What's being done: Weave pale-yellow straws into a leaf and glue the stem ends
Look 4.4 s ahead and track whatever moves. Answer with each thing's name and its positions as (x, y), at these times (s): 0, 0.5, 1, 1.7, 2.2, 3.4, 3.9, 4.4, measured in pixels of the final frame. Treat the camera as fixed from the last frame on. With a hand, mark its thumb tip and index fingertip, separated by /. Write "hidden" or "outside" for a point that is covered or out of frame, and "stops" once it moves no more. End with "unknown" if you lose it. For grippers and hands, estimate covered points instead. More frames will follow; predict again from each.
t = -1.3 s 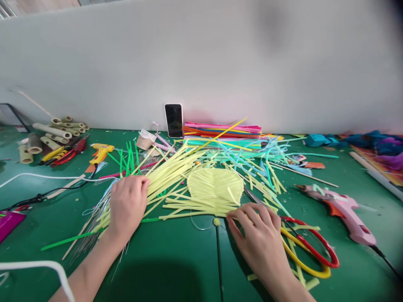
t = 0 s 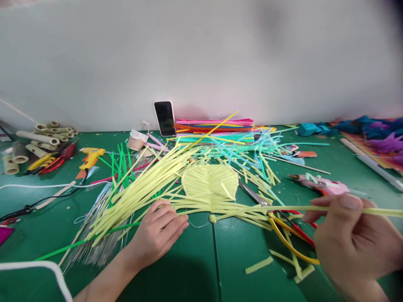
pale-yellow woven leaf on a wire stem: (210, 190) (209, 198) (208, 201) (205, 196) (204, 196) (202, 194) (194, 196) (195, 197)
single pale-yellow fuzzy straw: (296, 210) (294, 219) (263, 216) (277, 225) (242, 217) (228, 224) (219, 227) (215, 231)
left hand: (184, 222)/(190, 220) (191, 238)/(191, 233) (192, 237)/(195, 238) (190, 229)/(194, 229) (192, 230)/(196, 224) (177, 206)/(180, 197) (149, 207)/(151, 198) (154, 196)/(155, 198)

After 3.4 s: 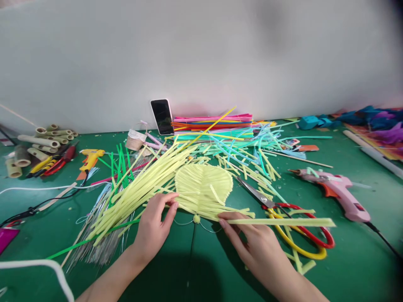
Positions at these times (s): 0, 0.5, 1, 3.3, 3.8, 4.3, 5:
pale-yellow woven leaf on a wire stem: (201, 192) (192, 194) (194, 195) (194, 188) (187, 187) (189, 188) (193, 188)
single pale-yellow fuzzy straw: (227, 221) (217, 225) (214, 228) (187, 205) (182, 214) (182, 212) (184, 208)
left hand: (175, 204)/(179, 196) (147, 206)/(148, 198) (153, 195)/(154, 197) (183, 212)/(191, 205) (180, 219)/(187, 214) (179, 216)/(188, 211) (182, 209)/(189, 207)
right hand: (225, 223)/(218, 222) (218, 226)/(217, 229) (216, 230)/(212, 234) (209, 215)/(205, 210) unknown

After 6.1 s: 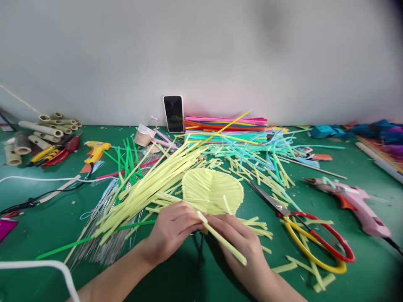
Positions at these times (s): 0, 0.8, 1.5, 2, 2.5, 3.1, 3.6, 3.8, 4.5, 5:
pale-yellow woven leaf on a wire stem: (210, 198) (213, 198) (212, 197) (217, 189) (217, 188) (216, 188) (214, 190) stops
single pale-yellow fuzzy straw: (204, 223) (207, 224) (211, 220) (217, 208) (218, 206) (219, 205) hidden hidden hidden hidden
left hand: (201, 224)/(204, 224) (203, 223)/(205, 216) (199, 223)/(204, 224) (185, 213)/(190, 217) (181, 210)/(183, 217) (178, 205)/(177, 215) (174, 204)/(177, 203) (199, 227)/(208, 202) (202, 232)/(208, 202) (204, 234)/(208, 201)
right hand: (216, 230)/(202, 218) (216, 231)/(202, 222) (228, 212)/(221, 216) (256, 193)/(246, 194) (259, 193)/(251, 197) (262, 192)/(253, 194) (252, 211)/(246, 190) (217, 226)/(219, 196) (233, 222)/(224, 215) (228, 223)/(218, 211)

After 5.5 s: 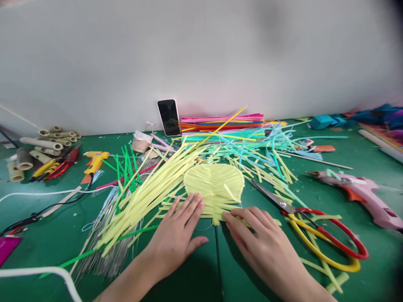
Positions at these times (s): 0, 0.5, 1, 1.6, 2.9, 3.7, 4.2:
left hand: (207, 238)/(207, 204) (212, 248)/(209, 206) (214, 242)/(210, 212) (196, 220)/(197, 211) (200, 227)/(207, 209) (200, 227)/(204, 213) (208, 249)/(205, 210)
right hand: (234, 225)/(225, 217) (230, 224)/(222, 207) (215, 240)/(212, 206) (213, 242)/(211, 208) (214, 235)/(219, 205) (211, 235)/(212, 209) (210, 255)/(220, 205)

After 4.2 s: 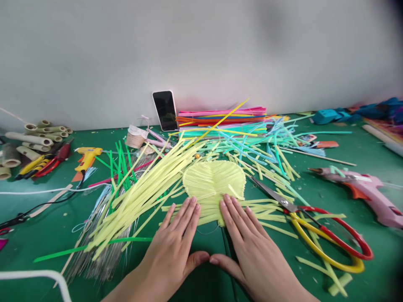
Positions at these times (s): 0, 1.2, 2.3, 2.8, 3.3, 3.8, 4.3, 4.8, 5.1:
pale-yellow woven leaf on a wire stem: (215, 190) (215, 192) (214, 190) (213, 200) (215, 197) (215, 195) (216, 197) (215, 192) (214, 191)
left hand: (205, 250)/(203, 209) (219, 248)/(221, 213) (233, 246)/(220, 196) (165, 213)/(168, 194) (191, 237)/(200, 222) (185, 232)/(193, 228) (176, 238)/(183, 228) (180, 216)/(181, 220) (178, 218)/(182, 221)
right hand: (208, 257)/(219, 204) (220, 239)/(219, 206) (222, 231)/(221, 199) (266, 235)/(260, 206) (227, 254)/(231, 215) (225, 258)/(232, 216) (224, 260)/(229, 216) (209, 225)/(194, 216) (209, 225)/(195, 218)

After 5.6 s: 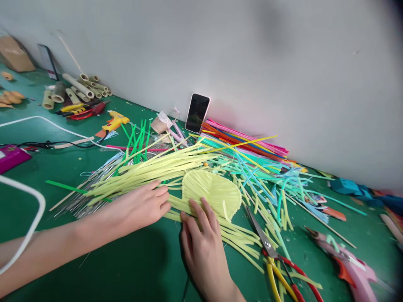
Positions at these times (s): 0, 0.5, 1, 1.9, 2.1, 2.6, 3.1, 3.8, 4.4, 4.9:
left hand: (155, 207)/(161, 211) (169, 197)/(179, 191) (196, 236)/(206, 207) (206, 257)/(225, 236) (203, 254)/(222, 239) (205, 253)/(216, 237) (208, 255)/(212, 240) (207, 254)/(212, 241) (207, 253)/(210, 242) (204, 252)/(214, 245)
right hand: (189, 226)/(180, 214) (194, 227)/(189, 207) (204, 240)/(201, 211) (246, 258)/(242, 256) (246, 256)/(241, 255) (244, 254)/(242, 255) (243, 256)/(237, 251) (239, 256)/(239, 254) (235, 244)/(234, 248) (239, 245)/(232, 247)

